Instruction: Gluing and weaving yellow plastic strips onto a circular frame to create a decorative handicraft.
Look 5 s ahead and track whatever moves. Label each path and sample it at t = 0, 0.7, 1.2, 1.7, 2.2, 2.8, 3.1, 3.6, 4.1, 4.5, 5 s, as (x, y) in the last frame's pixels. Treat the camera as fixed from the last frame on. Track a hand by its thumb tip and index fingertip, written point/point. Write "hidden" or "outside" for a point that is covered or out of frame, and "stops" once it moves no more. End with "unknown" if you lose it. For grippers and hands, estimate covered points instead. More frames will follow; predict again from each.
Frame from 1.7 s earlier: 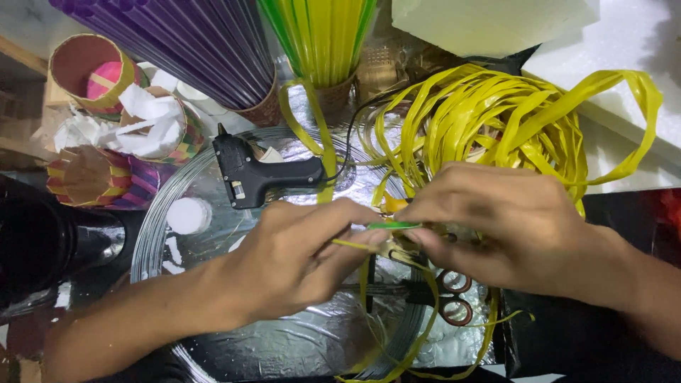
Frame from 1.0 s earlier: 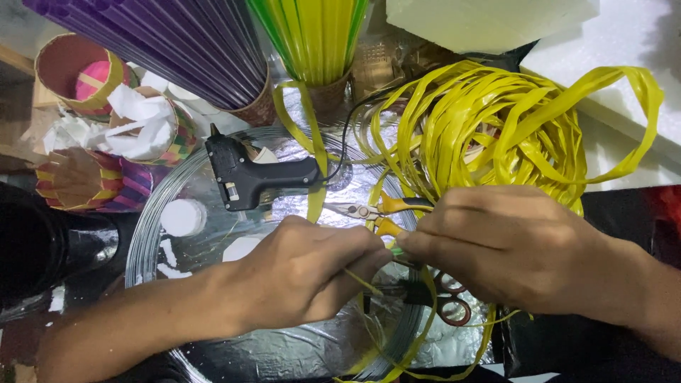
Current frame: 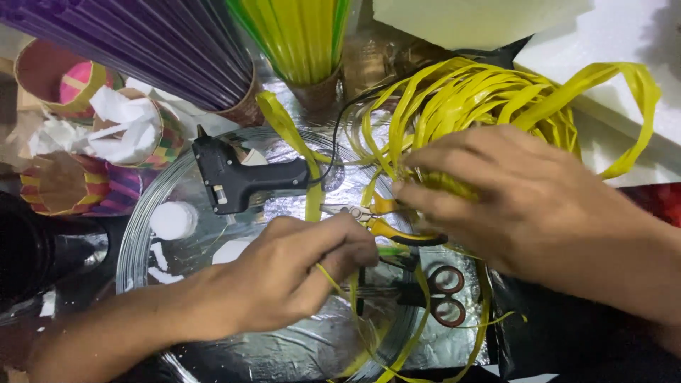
short green straw piece: (389, 252) (374, 226) (377, 224) (368, 225) (371, 205) (355, 196) (364, 206) (365, 213) (365, 211) (369, 212) (375, 233)
scissors with black and red handles: (415, 293) (415, 293) (405, 294) (460, 289) (556, 209) (402, 220) (405, 226) (407, 249) (401, 245) (401, 245) (417, 240)
thin yellow plastic strip: (334, 282) (319, 270) (324, 263) (318, 257) (313, 252) (298, 257) (305, 265) (308, 269) (311, 263) (314, 261) (318, 267)
left hand: (357, 248)/(368, 255) (359, 244)/(360, 248) (365, 245)/(364, 245) (351, 234)/(346, 244) (349, 221)/(351, 227) (331, 219)/(345, 211) (343, 228)/(346, 229) (346, 231)/(356, 235) (350, 228)/(350, 241) (352, 226)/(350, 239) (359, 239)/(372, 245)
right hand: (443, 233)/(398, 198) (441, 265)/(424, 246) (431, 317)/(410, 283) (526, 319)/(477, 266) (580, 294)/(546, 204) (418, 280)/(407, 205) (424, 295)/(401, 211) (437, 319)/(399, 227) (422, 315)/(394, 224) (417, 310)/(391, 225) (435, 316)/(407, 223)

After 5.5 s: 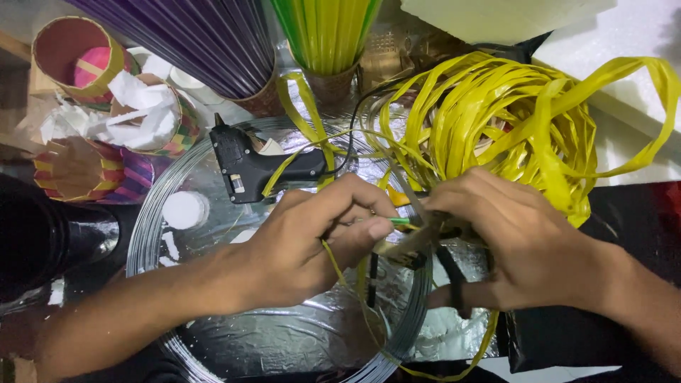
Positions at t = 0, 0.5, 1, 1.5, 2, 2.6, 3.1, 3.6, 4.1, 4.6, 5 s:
scissors with black and red handles: (432, 234) (416, 230) (439, 222) (419, 231) (426, 232) (422, 234) (416, 247) (421, 253) (432, 222) (415, 243) (405, 243)
thin yellow plastic strip: (335, 264) (341, 258) (339, 252) (341, 251) (340, 250) (340, 250) (346, 257) (348, 258) (323, 263) (325, 246) (323, 238)
right hand: (428, 304)/(426, 209) (414, 291)/(408, 213) (438, 309)/(429, 207) (415, 289)/(416, 215) (423, 275)/(414, 216) (427, 322)/(414, 226) (430, 326)/(400, 233) (442, 345)/(401, 234) (438, 276)/(425, 201) (430, 249)/(401, 211) (397, 243)/(398, 208)

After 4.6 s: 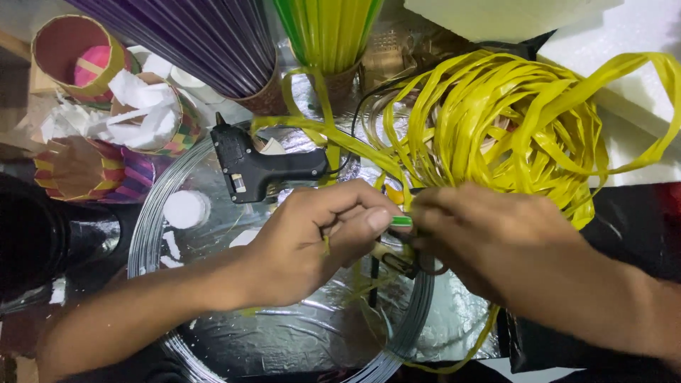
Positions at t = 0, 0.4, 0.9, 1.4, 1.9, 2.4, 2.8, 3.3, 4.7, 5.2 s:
short green straw piece: (400, 221) (402, 217) (398, 211) (394, 208) (400, 219) (488, 274) (532, 302) (526, 255) stops
scissors with black and red handles: (417, 243) (396, 222) stops
thin yellow plastic strip: (327, 247) (324, 238) (318, 239) (325, 229) (321, 228) (310, 241) (317, 282) (305, 245) hidden hidden
left hand: (383, 219)/(396, 230) (385, 219)/(384, 224) (384, 225)/(399, 212) (381, 214)/(389, 209) (371, 199)/(389, 215) (356, 210)/(357, 228) (372, 246)/(384, 249) (359, 226)/(372, 225) (366, 254)/(380, 237) (374, 267)/(374, 245)
right hand: (432, 249)/(403, 211) (399, 244)/(400, 208) (402, 224)/(411, 200) (409, 220)/(407, 207) (417, 222)/(422, 229) (508, 334)/(526, 340) (570, 336)/(536, 299) outside/(671, 220) unknown

